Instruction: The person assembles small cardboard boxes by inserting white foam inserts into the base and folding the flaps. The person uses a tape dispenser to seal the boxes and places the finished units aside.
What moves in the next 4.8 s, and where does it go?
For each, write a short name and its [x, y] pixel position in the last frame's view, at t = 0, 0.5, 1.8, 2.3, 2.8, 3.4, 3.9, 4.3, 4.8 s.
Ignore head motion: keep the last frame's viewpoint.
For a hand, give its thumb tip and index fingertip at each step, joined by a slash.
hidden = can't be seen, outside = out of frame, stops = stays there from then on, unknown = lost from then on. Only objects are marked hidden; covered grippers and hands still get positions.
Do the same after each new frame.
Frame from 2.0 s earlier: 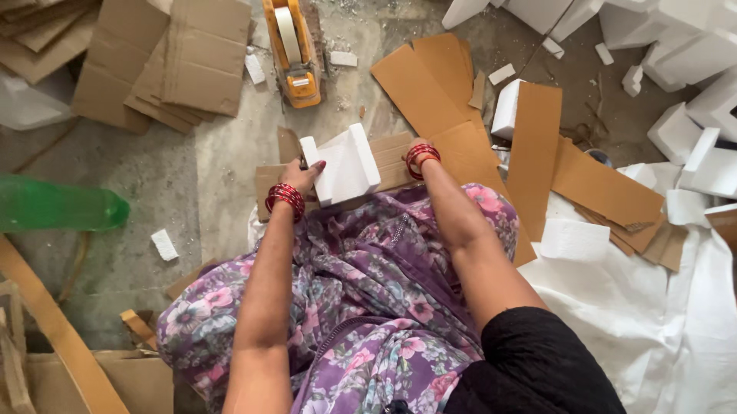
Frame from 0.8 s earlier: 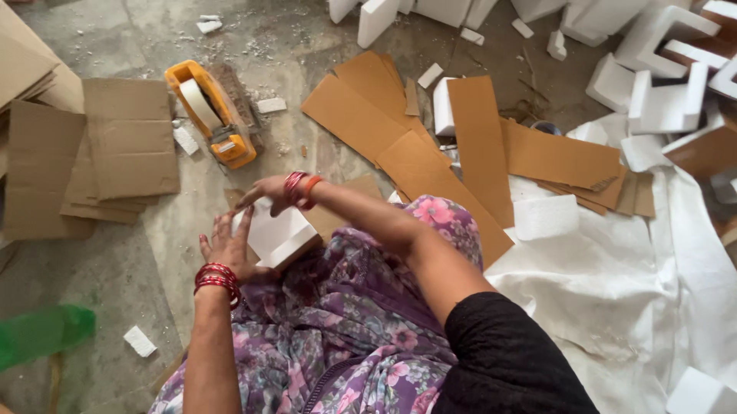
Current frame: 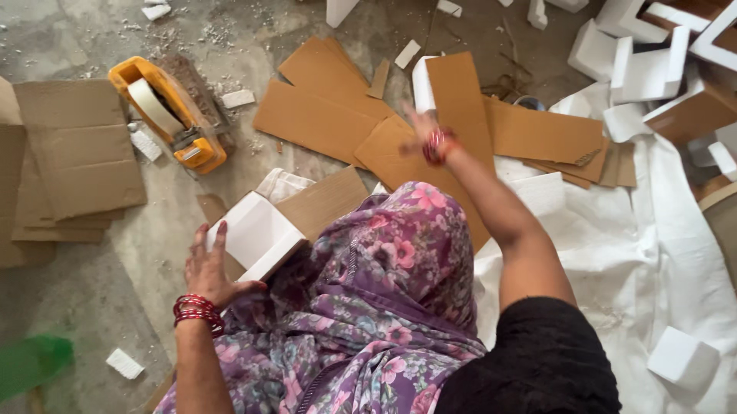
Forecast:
white U-shaped foam insert: [256, 237] [250, 236] [272, 251] [274, 231] [268, 234] [272, 229] [265, 233] [268, 255] [267, 261]
orange-brown cardboard sheet: hidden hidden hidden hidden [362, 120] [361, 113] [349, 105] [252, 206] [264, 203]
small stack of cardboard sheets: [81, 147] [81, 147] [56, 138] [283, 92] [364, 133] [354, 129] stops
left hand: [264, 288]/[221, 221] [250, 283]/[221, 214] [281, 278]/[241, 222] [289, 276]/[249, 215] [279, 280]/[238, 218] [284, 278]/[245, 216] [279, 279]/[238, 217] [283, 272]/[248, 220] [278, 270]/[251, 221]
right hand: [402, 153]/[403, 101] [394, 183]/[392, 161] [81, 181]/[63, 135] [355, 92]/[333, 54] [359, 138]/[371, 79] [357, 148]/[365, 85] [341, 106]/[351, 61] [272, 223]/[262, 160] [282, 201]/[278, 182]

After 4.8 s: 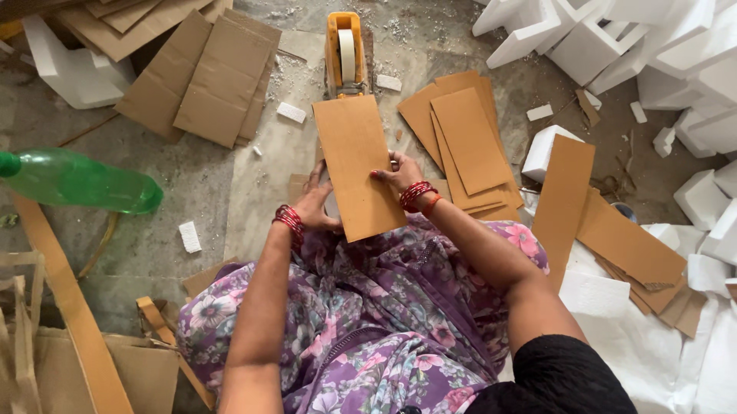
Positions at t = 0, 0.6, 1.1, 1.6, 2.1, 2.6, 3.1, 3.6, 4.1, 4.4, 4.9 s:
white U-shaped foam insert: [338, 212] [334, 217] [359, 216] [361, 213] [360, 209] [361, 200] stops
orange-brown cardboard sheet: [358, 167] [354, 171] [348, 180] [350, 183] [354, 192] [355, 195] stops
left hand: [341, 225]/[341, 175] [339, 193]/[331, 179] [327, 183]/[324, 167] [334, 181]/[325, 163] [337, 179]/[330, 157] [331, 184]/[340, 169] [343, 177]/[344, 161] [345, 177]/[343, 171] [338, 181]/[345, 172] [339, 179]/[347, 172] [344, 178]/[349, 174]
right hand: [374, 172]/[377, 156] [371, 181]/[371, 177] [365, 185]/[364, 181] [363, 187]/[363, 186] [362, 194]/[367, 191] [355, 192]/[367, 185] [355, 191]/[375, 183] [384, 177]/[383, 175] [358, 189]/[348, 184] [353, 192]/[350, 185] [379, 222]/[368, 197]

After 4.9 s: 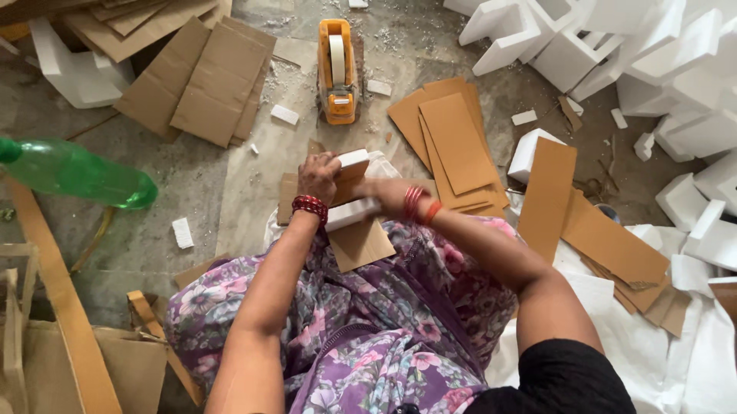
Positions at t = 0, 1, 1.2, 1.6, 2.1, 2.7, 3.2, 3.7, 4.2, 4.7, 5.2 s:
tan creased cardboard strip: [360, 245] [359, 242] [357, 242] [354, 243] [348, 236] [343, 240] [347, 245] [348, 240] [348, 240] [347, 244] [353, 242]
left hand: [334, 171]/[339, 167] [332, 170]/[342, 148] [332, 166]/[344, 151] [333, 166]/[344, 148] [328, 161]/[339, 145] [328, 163]/[342, 149] [328, 167]/[344, 151] [331, 163]/[340, 149] [330, 162]/[337, 147] [330, 166]/[335, 150] [315, 162]/[322, 150]
right hand: [368, 214]/[357, 189] [358, 161]/[353, 144] [358, 162]/[352, 146] [353, 96]/[355, 101] [362, 160]/[361, 161] [356, 186]/[357, 182] [361, 168]/[370, 158] [346, 110]/[345, 115] [353, 163]/[345, 149] [349, 166]/[349, 149] [356, 154]/[358, 131]

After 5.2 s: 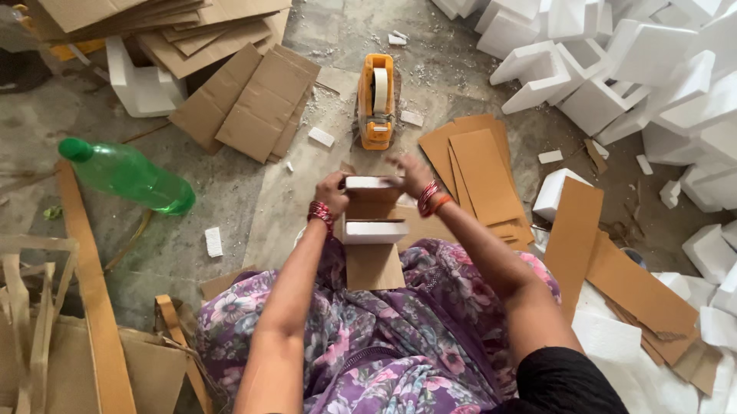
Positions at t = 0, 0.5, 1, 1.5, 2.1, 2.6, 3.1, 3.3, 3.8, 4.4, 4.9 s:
white U-shaped foam insert: [374, 210] [388, 208] [387, 206] [391, 210] [387, 213] [389, 215] [391, 217] [393, 219] [390, 219] [393, 211] [389, 202]
orange-brown cardboard sheet: [372, 205] [386, 204] [377, 204] [379, 208] [375, 211] [388, 211] [388, 214] [390, 216] [386, 216] [388, 207] [391, 213]
tan creased cardboard strip: [374, 267] [379, 263] [382, 260] [383, 264] [380, 267] [382, 268] [386, 271] [392, 274] [391, 272] [390, 262] [393, 232]
left hand: [344, 187]/[352, 177] [363, 187]/[369, 174] [366, 190]/[377, 173] [365, 193]/[378, 175] [374, 197]/[370, 179] [372, 202]/[371, 185] [375, 202]/[370, 185] [377, 202]/[363, 185] [372, 209]/[369, 190] [365, 216]/[348, 210] [387, 201]/[359, 186]
right hand: [382, 182]/[387, 160] [376, 115]/[380, 125] [383, 205]/[385, 213] [376, 212]/[386, 219] [378, 220]/[374, 212] [374, 139]/[372, 146] [374, 171]/[376, 171] [377, 179]/[380, 178] [376, 183]/[381, 176] [391, 196]/[394, 185] [394, 191]/[413, 193]

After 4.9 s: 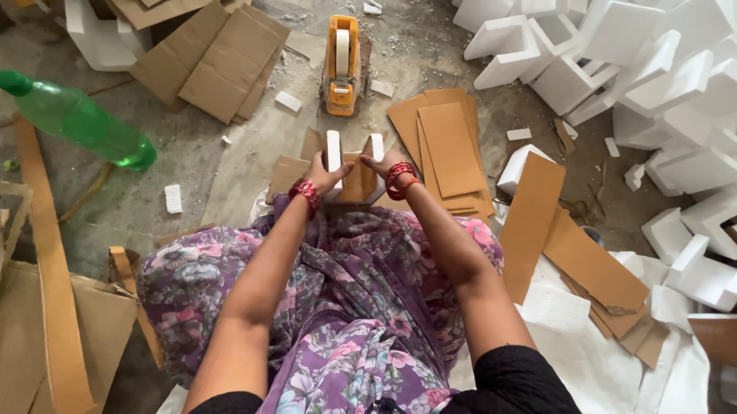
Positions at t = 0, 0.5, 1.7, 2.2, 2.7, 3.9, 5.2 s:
white U-shaped foam insert: [355, 170] [337, 180] [335, 171] [340, 175] [341, 177] [338, 174] [336, 174]
orange-brown cardboard sheet: [356, 182] [333, 181] [335, 169] [340, 173] [342, 177] [338, 173] [333, 171]
tan creased cardboard strip: [357, 200] [343, 212] [329, 202] [334, 206] [338, 209] [336, 204] [333, 205]
left hand: [350, 167]/[326, 153] [314, 162]/[328, 142] [320, 150]/[340, 137] [325, 152]/[341, 141] [319, 157]/[339, 143] [317, 161]/[335, 146] [307, 149]/[319, 135]
right hand: [360, 160]/[380, 164] [363, 158]/[366, 125] [359, 167]/[359, 168] [354, 175]/[358, 170] [362, 155]/[363, 148] [345, 138]/[348, 144] [348, 150]/[349, 145]

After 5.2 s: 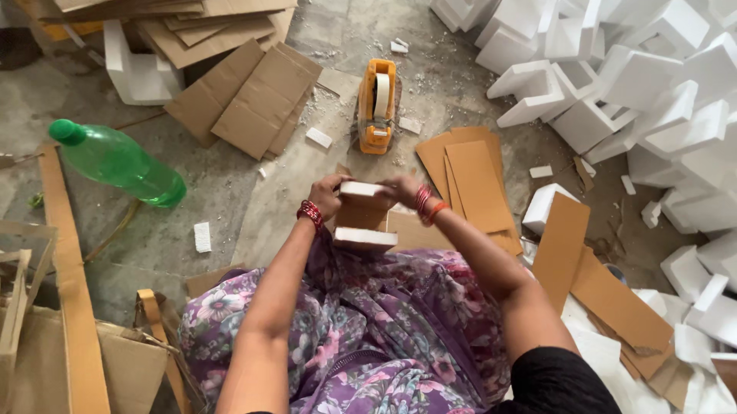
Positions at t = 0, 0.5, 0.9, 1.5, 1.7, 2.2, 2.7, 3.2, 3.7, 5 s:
white U-shaped foam insert: [365, 215] [383, 212] [387, 218] [385, 221] [384, 221] [386, 225] [385, 225] [385, 230] [389, 222] [386, 209]
orange-brown cardboard sheet: [363, 213] [380, 208] [376, 214] [374, 220] [372, 220] [383, 225] [382, 225] [382, 228] [386, 220] [382, 211]
tan creased cardboard strip: [363, 247] [384, 241] [384, 249] [381, 253] [380, 254] [386, 256] [386, 255] hidden hidden hidden
left hand: [338, 192]/[350, 178] [372, 192]/[373, 175] [363, 197]/[377, 182] [365, 206]/[383, 186] [373, 206]/[379, 186] [370, 210]/[369, 192] [370, 211]/[369, 195] [371, 209]/[362, 194] [376, 211]/[371, 192] [371, 191]/[370, 173]
right hand: [377, 191]/[377, 185] [382, 135]/[383, 142] [378, 215]/[378, 221] [370, 224]/[373, 224] [370, 222]/[370, 218] [378, 158]/[378, 164] [377, 165]/[376, 170] [374, 190]/[379, 193] [375, 186]/[382, 188] [385, 129]/[389, 137]

